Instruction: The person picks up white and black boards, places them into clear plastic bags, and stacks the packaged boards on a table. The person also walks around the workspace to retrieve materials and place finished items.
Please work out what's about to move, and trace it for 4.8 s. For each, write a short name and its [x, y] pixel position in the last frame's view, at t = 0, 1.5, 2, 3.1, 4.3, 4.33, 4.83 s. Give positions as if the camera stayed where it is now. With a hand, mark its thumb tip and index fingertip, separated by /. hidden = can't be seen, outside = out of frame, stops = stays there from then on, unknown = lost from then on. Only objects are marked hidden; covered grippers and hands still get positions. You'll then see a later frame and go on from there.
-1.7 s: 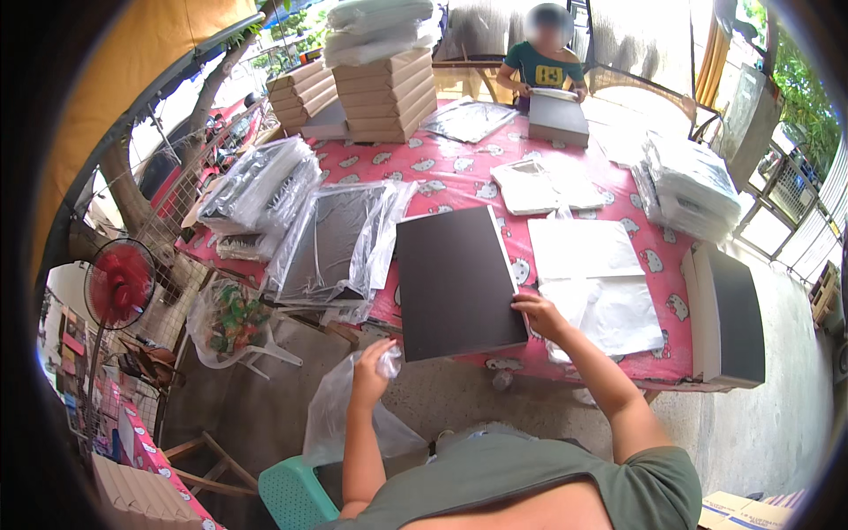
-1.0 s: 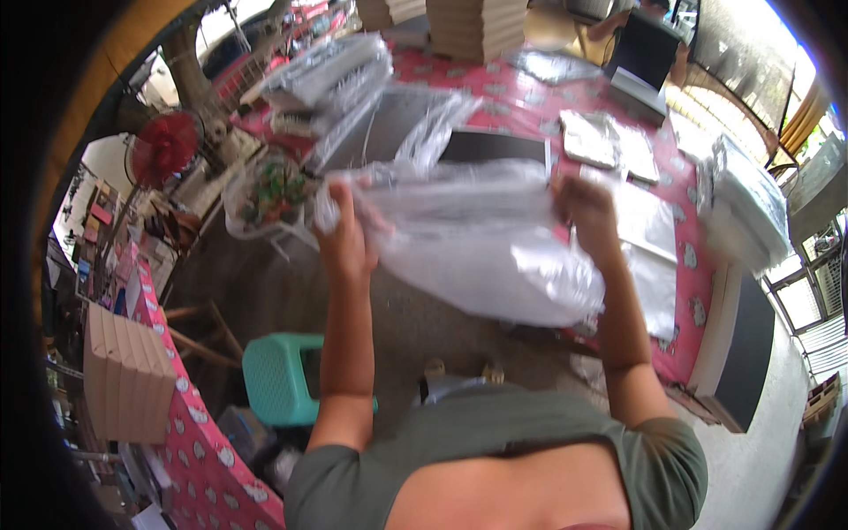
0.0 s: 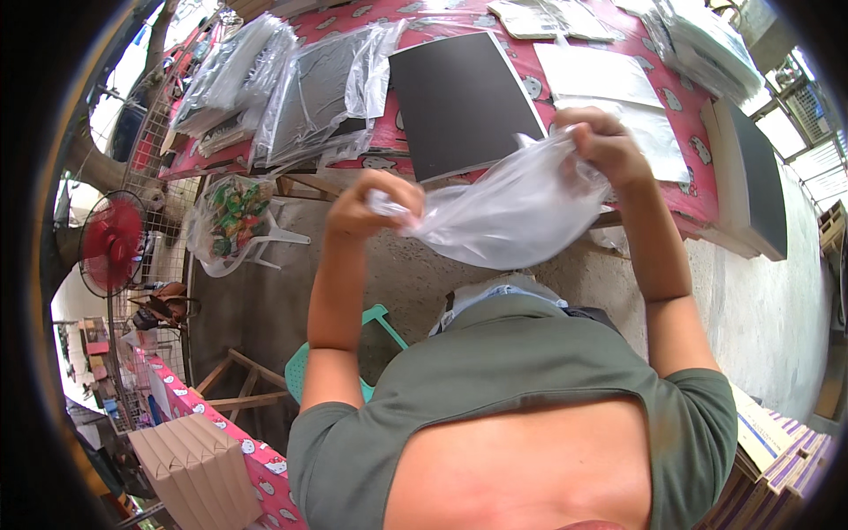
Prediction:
clear plastic bag: [510, 205] [520, 186] [495, 158] [517, 206] [433, 1] [437, 3] [493, 100]
black and white board: [464, 103] [464, 103] [464, 103] [477, 139] [432, 20] [435, 19] [497, 142]
left hand: [390, 221]/[409, 220] [417, 215]/[437, 216] [421, 172]/[420, 179] [424, 225]/[425, 228] [371, 61]/[377, 63] [373, 59]/[377, 60] [434, 153]/[411, 135]
right hand: [576, 131]/[552, 138] [569, 169]/[560, 177] [545, 146]/[550, 140] [566, 197]/[564, 189] [512, 43]/[510, 47] [513, 38]/[510, 41] [552, 126]/[552, 115]

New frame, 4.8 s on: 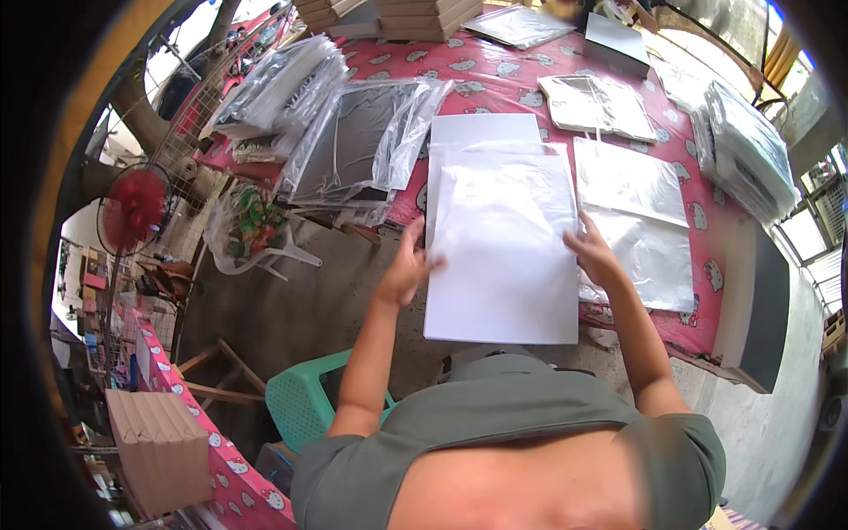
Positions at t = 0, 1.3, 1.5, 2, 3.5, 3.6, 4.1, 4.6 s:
clear plastic bag: [501, 212] [337, 130] [353, 133] [339, 141] stops
black and white board: [501, 245] [334, 133] [351, 135] [338, 141] stops
clear plastic bag: [636, 223] [636, 223] [636, 223] [636, 223] [549, 229] [524, 241] [491, 301] [481, 292]
left hand: [436, 248]/[420, 220] [257, 187]/[257, 179] [309, 191]/[294, 176] [397, 181]/[382, 155] [489, 198]/[496, 196] [478, 221]/[491, 220] [433, 275]/[420, 234] [418, 247]/[429, 260]
right hand: [562, 235]/[566, 220] [372, 197]/[372, 171] [359, 210]/[362, 186] [597, 252]/[614, 255] [663, 261]/[674, 225] [641, 263]/[657, 213] [474, 255]/[488, 259] [497, 276]/[509, 269]

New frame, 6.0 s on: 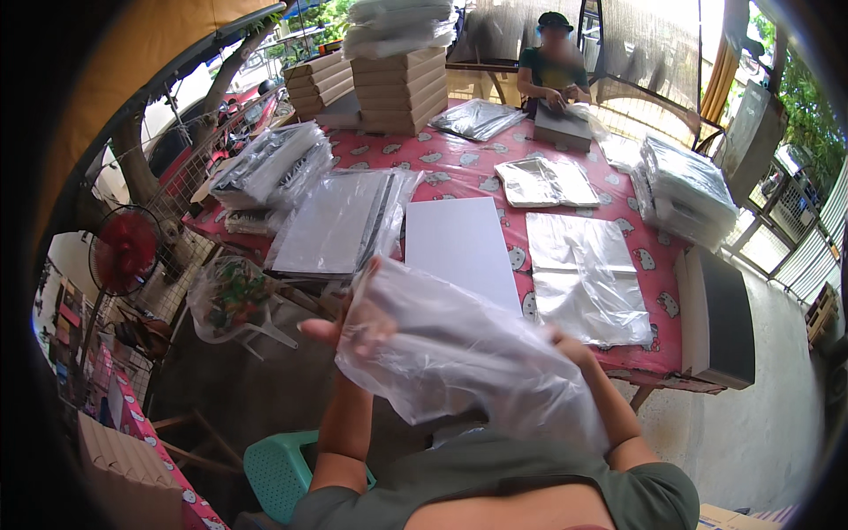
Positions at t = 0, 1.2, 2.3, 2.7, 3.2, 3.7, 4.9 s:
clear plastic bag: [470, 358] [462, 321] [468, 191] [457, 256] [462, 326] [360, 205] [354, 226]
black and white board: [458, 252] [458, 252] [469, 194] [463, 291] [464, 334] [361, 210] [354, 226]
left hand: [342, 324]/[397, 286] [408, 314]/[404, 318] [399, 241]/[394, 245] [407, 267]/[396, 259] [396, 394]/[398, 375] [289, 244]/[266, 246] [525, 286]/[519, 244]
right hand: [528, 360]/[515, 353] [522, 309]/[521, 304] [511, 231]/[516, 224] [511, 260]/[518, 254] [539, 389]/[530, 357] [406, 274]/[402, 256] [569, 287]/[562, 287]

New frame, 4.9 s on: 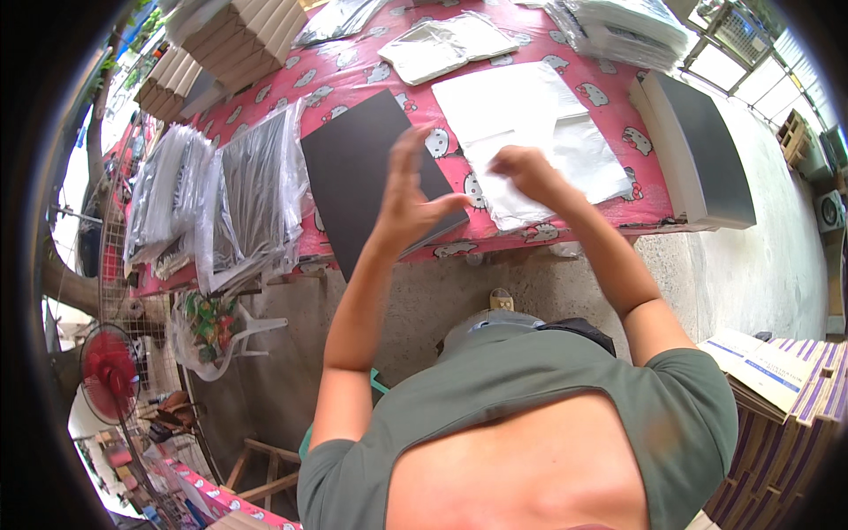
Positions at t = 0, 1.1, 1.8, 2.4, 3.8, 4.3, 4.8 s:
clear plastic bag: [527, 139] [462, 270] [411, 280] [410, 243] [305, 119] [305, 124] [267, 136]
black and white board: [364, 172] [364, 172] [364, 172] [364, 172] [313, 128] [330, 160] [324, 189]
left hand: [454, 187]/[425, 137] [343, 321]/[361, 314] [312, 302]/[334, 288] [347, 264]/[355, 270] [245, 153]/[248, 157] [236, 166]/[244, 166] [253, 194]/[235, 181]
right hand: [515, 159]/[507, 161] [493, 210]/[475, 209] [503, 247]/[488, 243] [468, 205]/[471, 194] [360, 51]/[366, 52] [372, 77]/[372, 61] [354, 81]/[374, 79]

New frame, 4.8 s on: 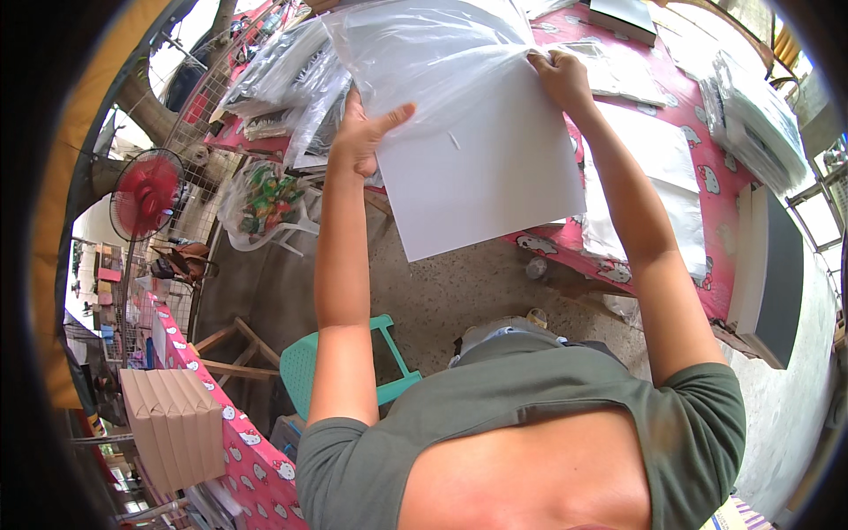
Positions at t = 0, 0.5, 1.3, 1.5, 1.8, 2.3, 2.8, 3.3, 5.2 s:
clear plastic bag: [431, 60] [373, 64] [311, 106] [382, 110] [496, 221] [526, 206] [543, 208] [463, 125] [403, 178]
black and white board: [461, 130] [408, 117] [350, 154] [417, 171] [503, 244] [529, 228] [540, 219] [461, 130] [403, 178]
black and white board: [490, 111] [490, 111] [490, 111] [490, 111] [490, 111] [490, 111] [490, 111] hidden [404, 488]
left hand: [404, 95]/[388, 79] [361, 105]/[341, 93] [308, 171]/[289, 160] [354, 183]/[338, 163] [440, 267]/[432, 243] [497, 297]/[477, 244] [455, 298]/[446, 273] [366, 198]/[368, 189] [425, 494]/[417, 488]
right hand: [528, 57]/[543, 65] [474, 132]/[483, 120] [462, 242]/[457, 234] [514, 122]/[528, 101] [576, 247]/[575, 228] [616, 283]/[614, 264] [631, 301]/[621, 282] [534, 240]/[532, 213] [414, 404]/[392, 394]

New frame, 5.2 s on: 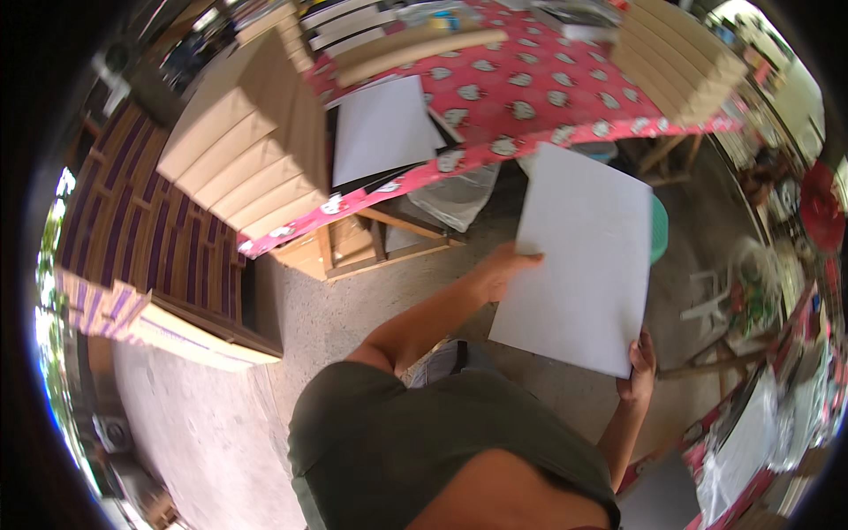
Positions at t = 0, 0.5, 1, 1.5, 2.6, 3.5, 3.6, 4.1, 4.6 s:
black and white board: [578, 258] [489, 90] [477, 32] [471, 18] hidden hidden hidden hidden hidden
left hand: [544, 259]/[546, 251] [320, 242]/[327, 240] [299, 260]/[304, 259] [368, 197]/[368, 197] [206, 297]/[213, 295] [219, 264]/[223, 268] [216, 231]/[217, 237] [232, 172]/[231, 174] [239, 141]/[240, 143]
right hand: [633, 342]/[637, 319] [565, 145]/[578, 123] [547, 51]/[554, 37] [508, 44]/[517, 24] [227, 270]/[232, 260] [215, 182]/[225, 171] [212, 172]/[222, 164] [244, 96]/[251, 87] [249, 60]/[254, 57]

